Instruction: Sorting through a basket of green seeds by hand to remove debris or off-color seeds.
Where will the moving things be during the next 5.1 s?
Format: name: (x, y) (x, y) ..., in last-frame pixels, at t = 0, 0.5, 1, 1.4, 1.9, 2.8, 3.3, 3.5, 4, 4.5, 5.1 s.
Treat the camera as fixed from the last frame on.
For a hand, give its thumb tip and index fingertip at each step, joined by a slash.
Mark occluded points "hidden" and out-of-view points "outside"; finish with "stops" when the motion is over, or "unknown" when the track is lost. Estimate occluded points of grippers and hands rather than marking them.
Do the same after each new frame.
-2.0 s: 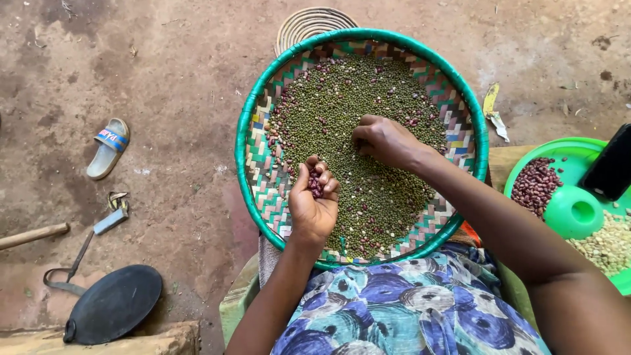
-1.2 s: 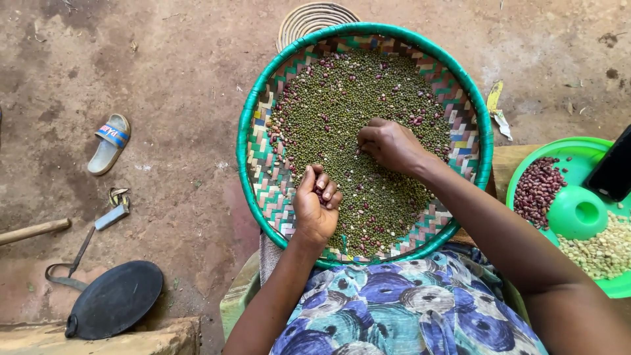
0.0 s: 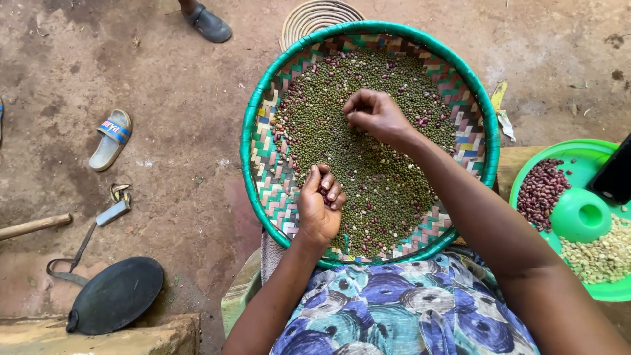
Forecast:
handful of red beans: (324, 195) (324, 196) (325, 196) (335, 189) (333, 195) hidden hidden hidden hidden hidden (329, 194)
left hand: (313, 165)/(325, 168) (313, 166)/(324, 170) (314, 166)/(325, 169) (321, 167)/(336, 167) (328, 167)/(339, 168) (323, 165)/(334, 171) stops
right hand: (350, 118)/(346, 110) (348, 122)/(346, 116) (359, 162)/(360, 155) (356, 148)/(351, 143) (386, 171)/(373, 137) (413, 124)/(416, 123) (395, 142)/(396, 141) (406, 126)/(404, 124) (416, 129)/(415, 126) (407, 148)/(409, 146) (402, 147)/(408, 148)

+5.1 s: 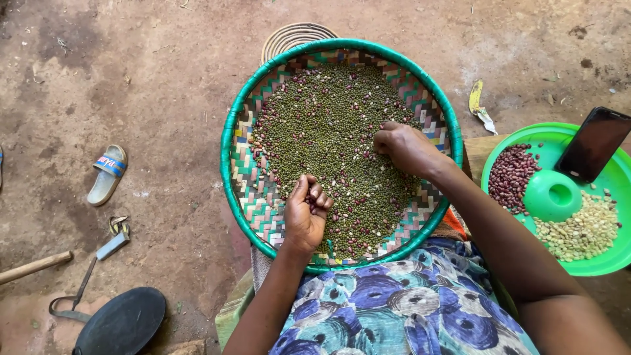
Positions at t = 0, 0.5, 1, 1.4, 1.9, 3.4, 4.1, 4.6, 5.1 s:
left hand: (301, 175)/(313, 179) (316, 178)/(323, 175) (298, 175)/(311, 183) (293, 174)/(307, 192) (319, 139)/(330, 149) (332, 127)/(339, 135) (316, 127)/(326, 125) (329, 110)/(324, 105) (321, 114)/(317, 118)
right hand: (376, 150)/(381, 151) (353, 137)/(350, 122) (363, 172)/(363, 171) (354, 124)/(349, 118) (355, 121)/(358, 111) (353, 127)/(355, 124) (353, 81)/(356, 72) (343, 98)/(348, 92) (355, 94)/(352, 86)

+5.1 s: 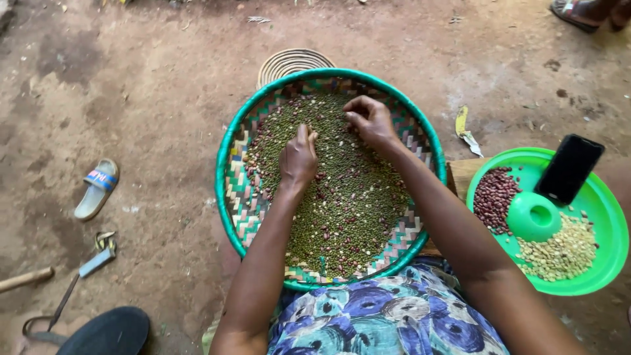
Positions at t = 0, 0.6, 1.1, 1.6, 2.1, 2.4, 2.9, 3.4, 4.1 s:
left hand: (314, 133)/(311, 137) (303, 130)/(308, 126) (311, 143)/(319, 129) (319, 138)/(318, 126) (323, 147)/(322, 142) (307, 127)/(308, 126) (305, 127)/(309, 141) (311, 177)/(310, 171) (309, 159)/(307, 164)
right hand: (346, 115)/(343, 108) (338, 137)/(338, 131) (344, 142)/(344, 132) (350, 132)/(348, 122) (351, 113)/(345, 111) (337, 121)/(333, 115) (330, 163)/(329, 158) (328, 167)/(330, 163) (325, 161)/(324, 159)

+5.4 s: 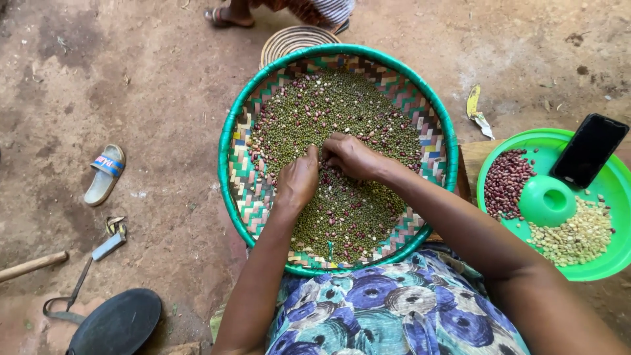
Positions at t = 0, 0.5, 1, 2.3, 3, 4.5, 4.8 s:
left hand: (316, 166)/(314, 162) (314, 146)/(320, 148) (304, 136)/(319, 140) (285, 142)/(296, 140) (319, 161)/(320, 164) (314, 163)/(314, 166) (320, 172)/(331, 175)
right hand: (327, 167)/(328, 160) (329, 169)/(331, 162) (337, 121)/(331, 116) (345, 133)/(335, 131) (327, 169)/(329, 165) (337, 182)/(338, 176) (341, 160)/(335, 161)

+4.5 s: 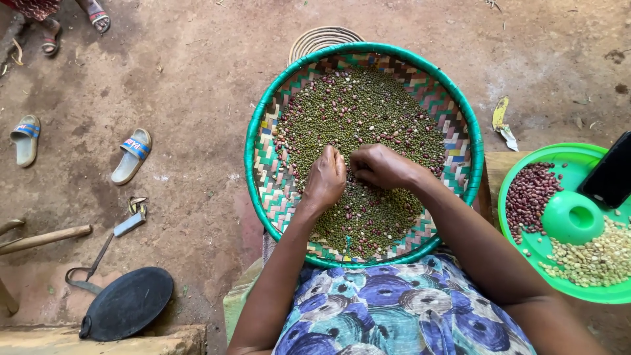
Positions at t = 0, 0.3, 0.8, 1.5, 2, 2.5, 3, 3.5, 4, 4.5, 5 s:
left hand: (338, 158)/(338, 161) (342, 167)/(354, 171) (355, 187)/(349, 178) (345, 159)/(337, 171) (346, 168)/(338, 172) (344, 178)/(344, 174) (343, 162)/(343, 160) (336, 152)/(341, 151) (342, 147)/(346, 153) (326, 143)/(332, 145) (348, 166)/(348, 161)
right hand: (358, 178)/(360, 173) (365, 157)/(359, 157) (362, 185)/(359, 172) (363, 188)/(361, 178) (355, 168)/(361, 164) (353, 191)/(355, 183) (369, 138)/(365, 136) (359, 146)/(359, 142) (352, 148)/(352, 146) (368, 131)/(364, 129) (369, 162)/(366, 159)

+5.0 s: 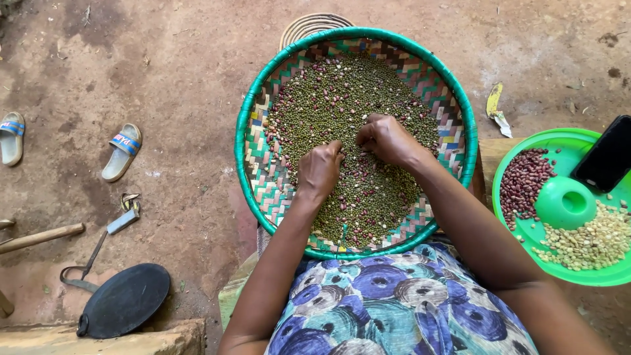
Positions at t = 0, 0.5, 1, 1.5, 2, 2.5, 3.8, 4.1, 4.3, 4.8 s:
left hand: (341, 157)/(341, 151) (335, 137)/(332, 144) (330, 145)/(339, 146) (352, 141)/(345, 168) (342, 158)/(338, 153) (345, 155)/(344, 156) (346, 170)/(344, 167) (341, 170)/(341, 166) (344, 156)/(336, 160) (346, 169)/(352, 170)
right hand: (362, 152)/(359, 148) (362, 152)/(362, 149) (363, 132)/(362, 130) (367, 161)/(366, 152) (363, 140)/(368, 135) (363, 153)/(369, 147) (351, 174)/(350, 164) (353, 161)/(356, 156) (359, 161)/(359, 155) (358, 156)/(360, 152)

